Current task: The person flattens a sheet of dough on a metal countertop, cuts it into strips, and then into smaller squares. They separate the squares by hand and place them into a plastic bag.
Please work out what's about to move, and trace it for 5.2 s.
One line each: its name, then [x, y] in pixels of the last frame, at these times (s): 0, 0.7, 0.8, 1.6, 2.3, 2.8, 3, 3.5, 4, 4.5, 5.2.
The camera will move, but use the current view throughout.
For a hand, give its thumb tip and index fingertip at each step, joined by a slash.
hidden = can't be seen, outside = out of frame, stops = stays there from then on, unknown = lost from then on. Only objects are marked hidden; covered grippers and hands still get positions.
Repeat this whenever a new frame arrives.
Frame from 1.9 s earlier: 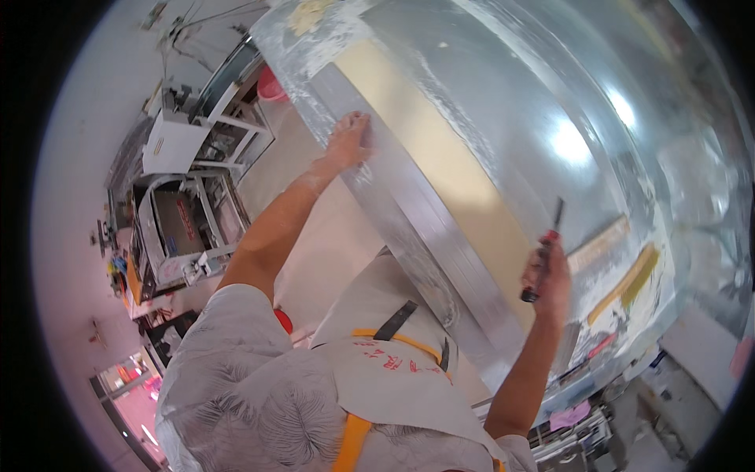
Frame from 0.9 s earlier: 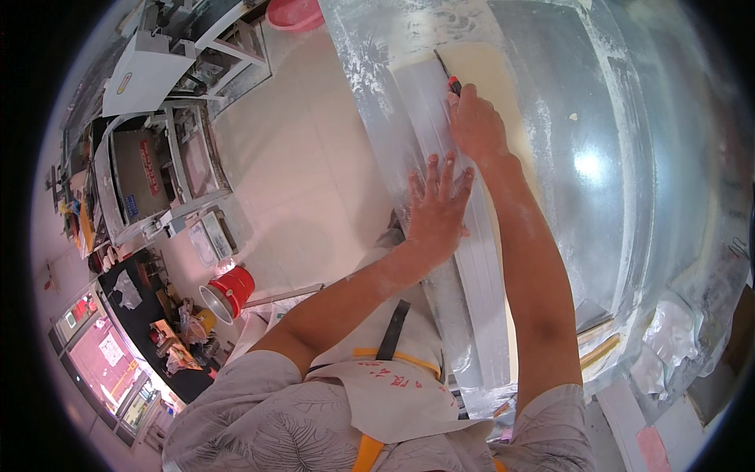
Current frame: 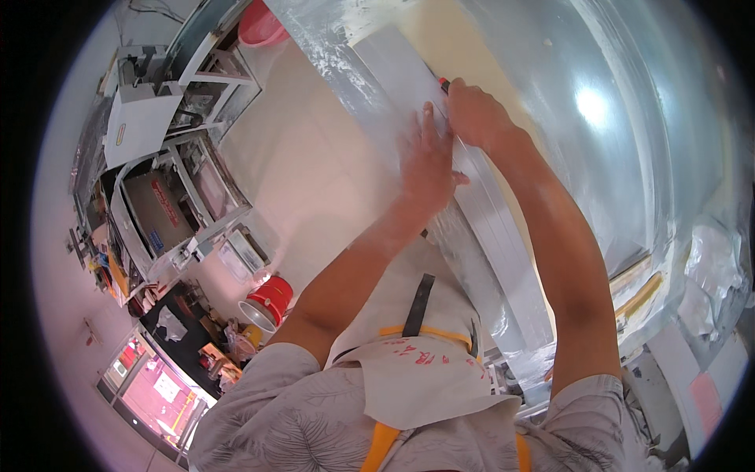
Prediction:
red and black utility knife: [445, 86] [519, 226] [521, 230] [521, 234] [552, 321] [555, 337] [557, 349] [568, 330] [441, 52] [412, 33] [425, 53]
long metal straightedge: [474, 195] [476, 204] [478, 207] [488, 250] [503, 255] [516, 280] [518, 279] [507, 260] [481, 190] [475, 177] [477, 184]
left hand: [463, 177]/[453, 119] [459, 175]/[450, 113] [459, 174]/[449, 112] [501, 243]/[481, 188] [503, 256]/[489, 209] [525, 296]/[510, 256] [527, 298]/[513, 257] [523, 275]/[497, 227] [471, 181]/[435, 108] stops
right hand: [451, 104]/[461, 102] [525, 245]/[526, 243] [527, 248]/[528, 246] [529, 258]/[524, 243] [552, 329]/[555, 326] [555, 345]/[556, 341] [557, 357]/[557, 355] [562, 337]/[565, 337] [443, 70]/[460, 69] [411, 41]/[431, 42] [432, 66]/[446, 70]

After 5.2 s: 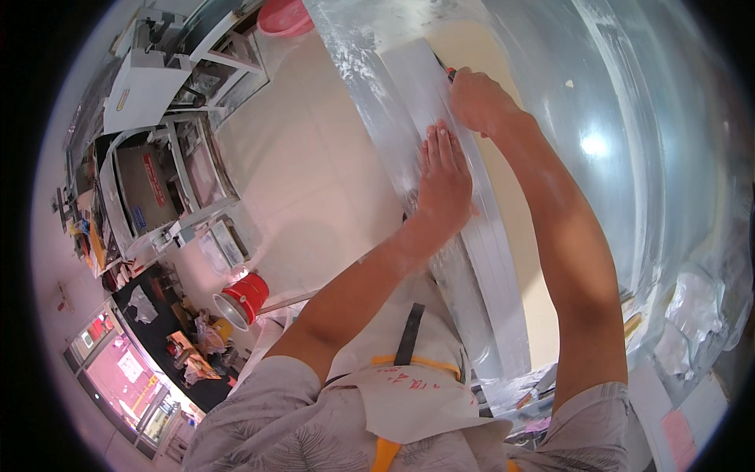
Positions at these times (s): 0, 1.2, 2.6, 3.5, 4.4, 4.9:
red and black utility knife: [451, 73] [531, 383] [553, 376] stops
long metal straightedge: [481, 212] [464, 259] [545, 309] [542, 312] [522, 221] [522, 187]
left hand: [478, 206]/[450, 134] [445, 171]/[432, 115] [504, 194]/[549, 201] [501, 205]/[545, 204] [495, 207]/[539, 174] [501, 215]/[540, 182]
right hand: [456, 88]/[469, 94] [536, 396]/[538, 394] [545, 362]/[541, 361] [541, 361]/[537, 360] [539, 361]/[535, 360] [542, 368]/[540, 367]

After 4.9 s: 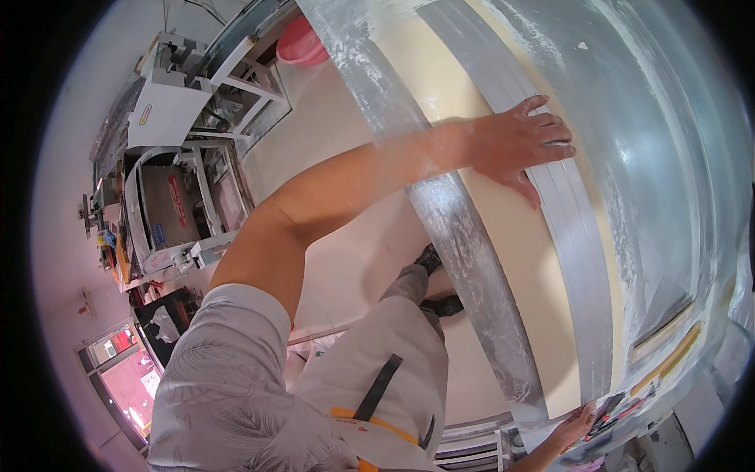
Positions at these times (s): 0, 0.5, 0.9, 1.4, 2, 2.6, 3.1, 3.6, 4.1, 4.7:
red and black utility knife: [604, 413] [604, 413] [604, 413] [604, 413] [598, 409] [614, 221] [474, 15] [477, 22] [546, 117] [604, 287]
long metal straightedge: [557, 183] [556, 189] [556, 188] [581, 247] [506, 237] [553, 204] [549, 153] [556, 167] [562, 203] [543, 222]
left hand: [534, 205]/[574, 154] [532, 206]/[572, 154] [532, 204]/[571, 155] [522, 147]/[510, 83] [479, 137]/[467, 65] [525, 191]/[509, 95] [538, 192]/[514, 102] [539, 189]/[511, 99] [533, 187]/[502, 90] [523, 177]/[493, 84]
right hand: [591, 406]/[589, 405] [590, 407]/[585, 410] [589, 406]/[585, 408] [583, 398]/[581, 396] [591, 421]/[602, 418] [615, 245]/[606, 246] [478, 24]/[494, 29] [491, 43]/[493, 40] [561, 143]/[561, 139] [611, 307]/[613, 305]

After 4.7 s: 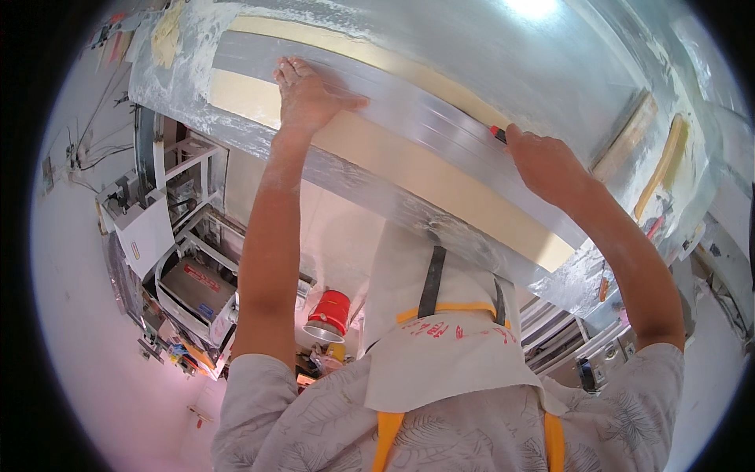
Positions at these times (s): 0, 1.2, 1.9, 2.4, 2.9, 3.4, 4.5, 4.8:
red and black utility knife: [498, 133] [599, 221] [619, 245] [632, 268] [625, 275] [625, 268] [497, 86] [473, 75]
narrow dough trimming: [415, 73] [415, 73] [415, 73] [417, 85] [418, 90] [431, 38] outside [179, 3]
left hand: [361, 100]/[291, 60] [492, 161]/[423, 106] [556, 208]/[507, 160] [564, 186]/[562, 157] [554, 170]/[555, 162] [538, 70]/[532, 59] outside [157, 14]/outside
right hand: [516, 148]/[519, 145] [596, 222]/[598, 218] [614, 244]/[613, 240] [616, 273]/[622, 269] [604, 275]/[608, 277] [603, 267]/[603, 268] [517, 132]/[510, 151] [500, 119]/[498, 131]

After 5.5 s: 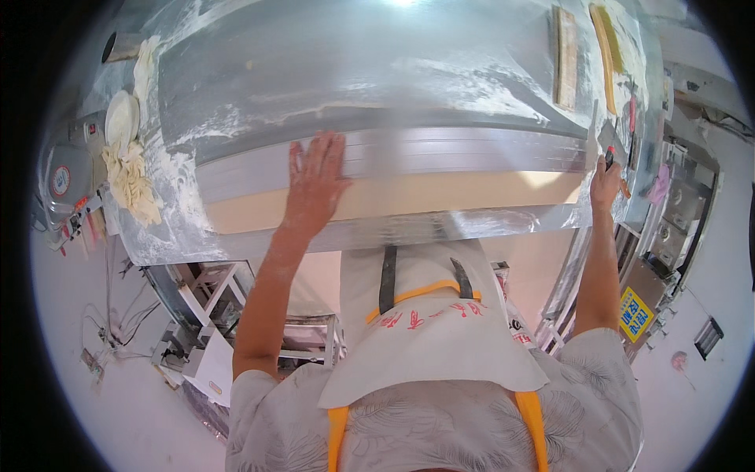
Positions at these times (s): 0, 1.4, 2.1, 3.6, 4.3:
long metal straightedge: [395, 151] outside outside stops
long wide dough strip: [425, 153] [425, 153] [350, 166] [342, 101] [410, 143]
left hand: [345, 182]/[338, 138] outside [211, 177]/[200, 188] [202, 115]/[203, 111] [403, 110]/[410, 90]
right hand: [599, 156]/[606, 166] [580, 74]/[596, 79] [418, 125]/[422, 113] [214, 110]/[216, 102] [534, 140]/[539, 125]

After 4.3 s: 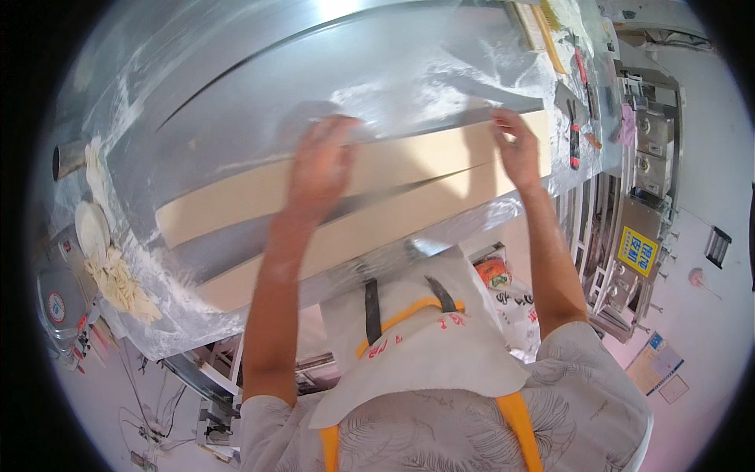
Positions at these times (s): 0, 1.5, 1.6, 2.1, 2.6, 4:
long wide dough strip: [372, 166] [351, 182] stops
wooden-handled flour brush: [545, 26] [564, 20] [575, 25] [199, 120] [396, 116] [501, 44]
left hand: [353, 147]/[354, 125] [537, 140]/[540, 131] [537, 140]/[539, 131] [542, 173]/[543, 153] [535, 216]/[541, 201] [499, 196]/[510, 186]
right hand: [491, 131]/[493, 114] [572, 61]/[572, 56] [586, 73]/[580, 69] [280, 138]/[261, 132] [469, 125]/[461, 117] [525, 84]/[524, 90]

